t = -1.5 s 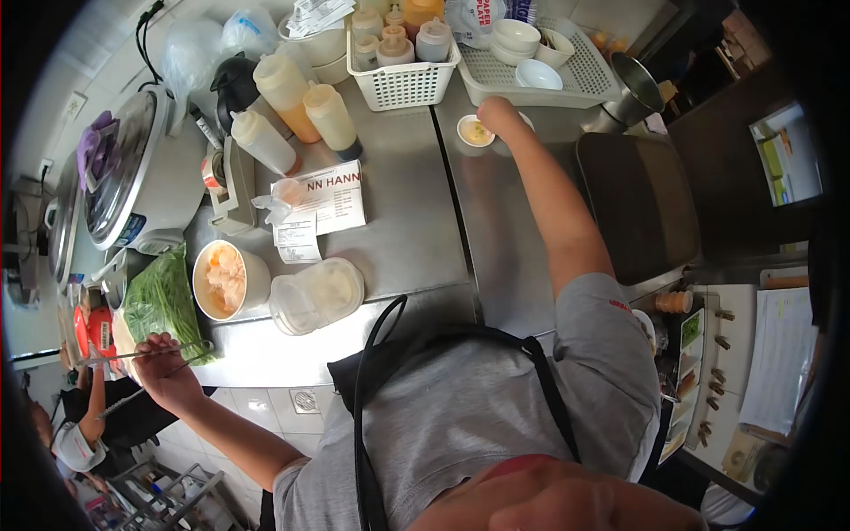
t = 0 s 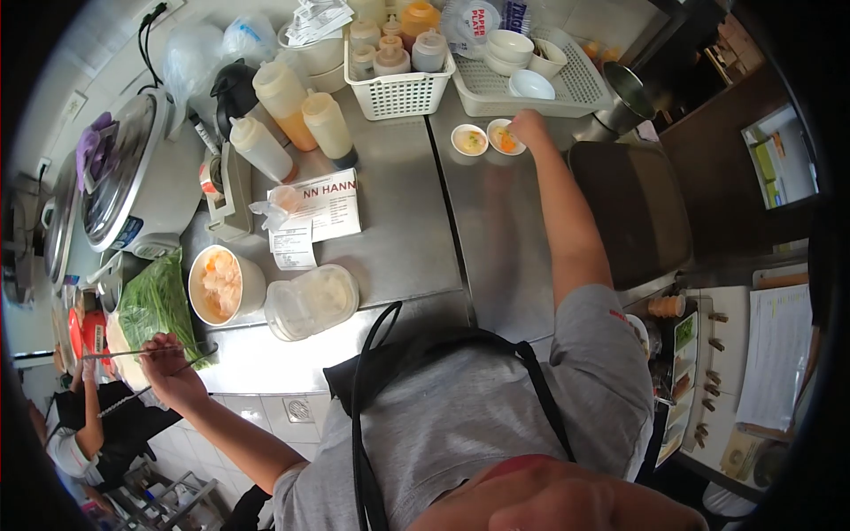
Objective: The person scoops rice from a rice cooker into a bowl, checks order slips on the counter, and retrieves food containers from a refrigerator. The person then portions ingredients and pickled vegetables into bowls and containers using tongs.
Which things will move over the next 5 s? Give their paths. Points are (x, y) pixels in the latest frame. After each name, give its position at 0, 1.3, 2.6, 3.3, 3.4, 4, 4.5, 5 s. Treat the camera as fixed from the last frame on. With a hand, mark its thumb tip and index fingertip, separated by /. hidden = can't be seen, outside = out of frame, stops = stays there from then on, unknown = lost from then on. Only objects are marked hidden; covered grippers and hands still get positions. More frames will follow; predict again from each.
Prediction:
metal tongs: (135, 356) (273, 262) (200, 281) (197, 299) (201, 305) (212, 274) (167, 321) (194, 310)
clear plastic food container: (312, 301) (319, 292) (301, 322) (153, 328) (155, 327) (166, 304) (176, 289) (171, 290)
left hand: (142, 358)/(152, 345) (275, 321)/(272, 319) (255, 342)/(269, 297) (141, 341)/(144, 338) (143, 340)/(146, 338) (145, 323)/(154, 312) (152, 309)/(161, 299) (150, 308)/(156, 299)
right hand: (513, 128)/(514, 126) (317, 291)/(314, 260) (248, 351)/(230, 310) (217, 309)/(213, 279) (221, 313)/(220, 286) (239, 287)/(240, 272) (193, 335)/(186, 308) (218, 317)/(210, 300)

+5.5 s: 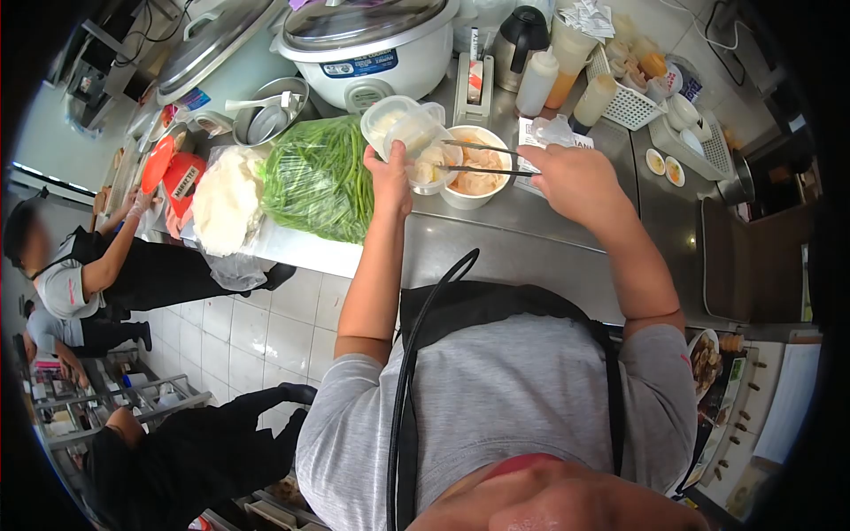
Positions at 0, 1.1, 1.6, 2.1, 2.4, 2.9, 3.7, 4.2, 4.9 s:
metal tongs: (486, 158) (510, 121) (508, 150) (513, 149) (493, 145) (502, 139) (502, 125) (469, 142) (511, 133)
clear plastic food container: (410, 143) (414, 143) (397, 146) (392, 144) (411, 140) (395, 143) (403, 140) (411, 140) (399, 143)
left hand: (398, 139)/(376, 143) (400, 139)/(377, 144) (382, 144)/(362, 150) (379, 142)/(358, 149) (396, 138)/(374, 144) (379, 141)/(360, 148) (391, 138)/(366, 145) (397, 137)/(377, 142) (381, 141)/(366, 147)
right hand: (543, 177)/(533, 151) (565, 147)/(550, 134) (543, 165)/(540, 154) (548, 163)/(539, 150) (544, 160)/(533, 143) (548, 160)/(540, 144) (554, 141)/(542, 131) (520, 147)/(519, 140) (555, 150)/(552, 136)

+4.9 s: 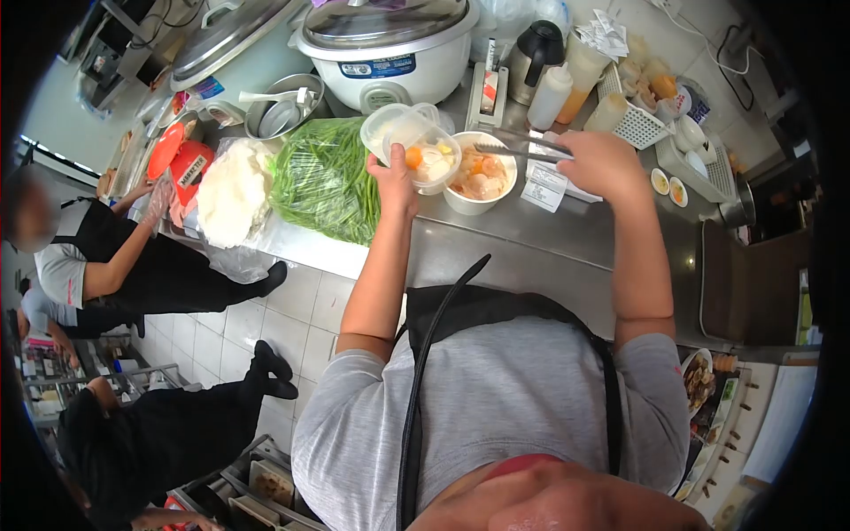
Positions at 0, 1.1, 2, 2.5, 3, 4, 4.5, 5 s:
metal tongs: (525, 146) (516, 125) (482, 148) (471, 148) (509, 177) (496, 134) (519, 131) (516, 152)
right hand: (566, 165)/(563, 151) (571, 137)/(558, 128) (533, 152)/(528, 140) (532, 154)/(526, 149) (541, 164)/(540, 159) (548, 138)/(539, 128) (564, 143)/(560, 137) (554, 159)/(546, 153)

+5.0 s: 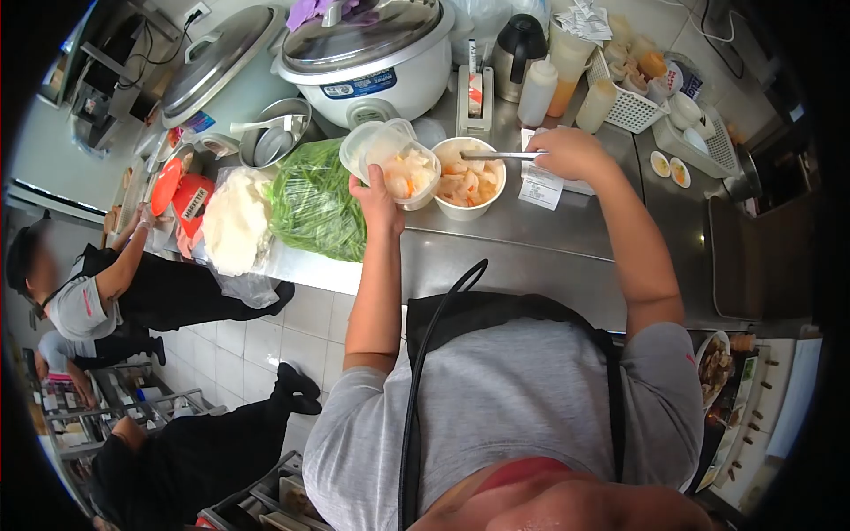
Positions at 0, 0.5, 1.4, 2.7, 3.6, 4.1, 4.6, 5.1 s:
metal tongs: (505, 155) (486, 153) (287, 92) (255, 150) hidden hidden hidden hidden
clear plastic food container: (390, 165) (412, 160) (264, 217) (233, 222) (631, 270) (701, 460) (695, 455) (696, 455)
blue cloth: hidden hidden hidden hidden (671, 426) (671, 426) (671, 426) (689, 422)
left hand: (374, 165)/(358, 169) (393, 158)/(380, 160) (260, 225)/(263, 222) (238, 232)/(247, 217) (598, 257)/(595, 215) (679, 300)/(673, 292) (660, 279)/(655, 275) (681, 284)/(673, 277)
right hand: (544, 159)/(536, 153) (541, 151)/(529, 135) (334, 83)/(321, 65) (284, 150)/(293, 175) (618, 275)/(605, 254) (696, 461)/(694, 451) (684, 440)/(682, 443) (709, 416)/(709, 417)

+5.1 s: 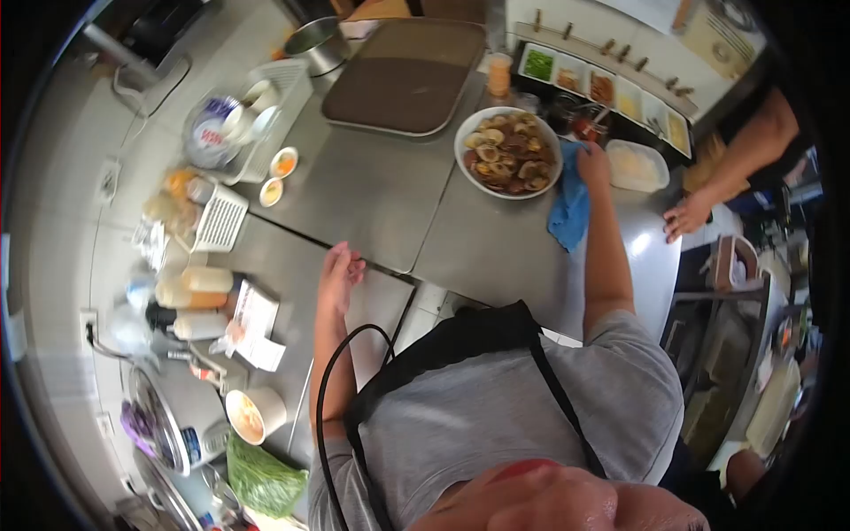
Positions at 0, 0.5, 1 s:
white bowl of clams: (507, 153) (509, 153) (515, 181)
blue cloth: (570, 199) (569, 187) (575, 181)
left hand: (347, 247)/(350, 241) (464, 130)/(464, 141) (473, 184)/(484, 204)
right hand: (581, 147)/(584, 144) (558, 143)/(566, 144) (552, 128)/(555, 124)

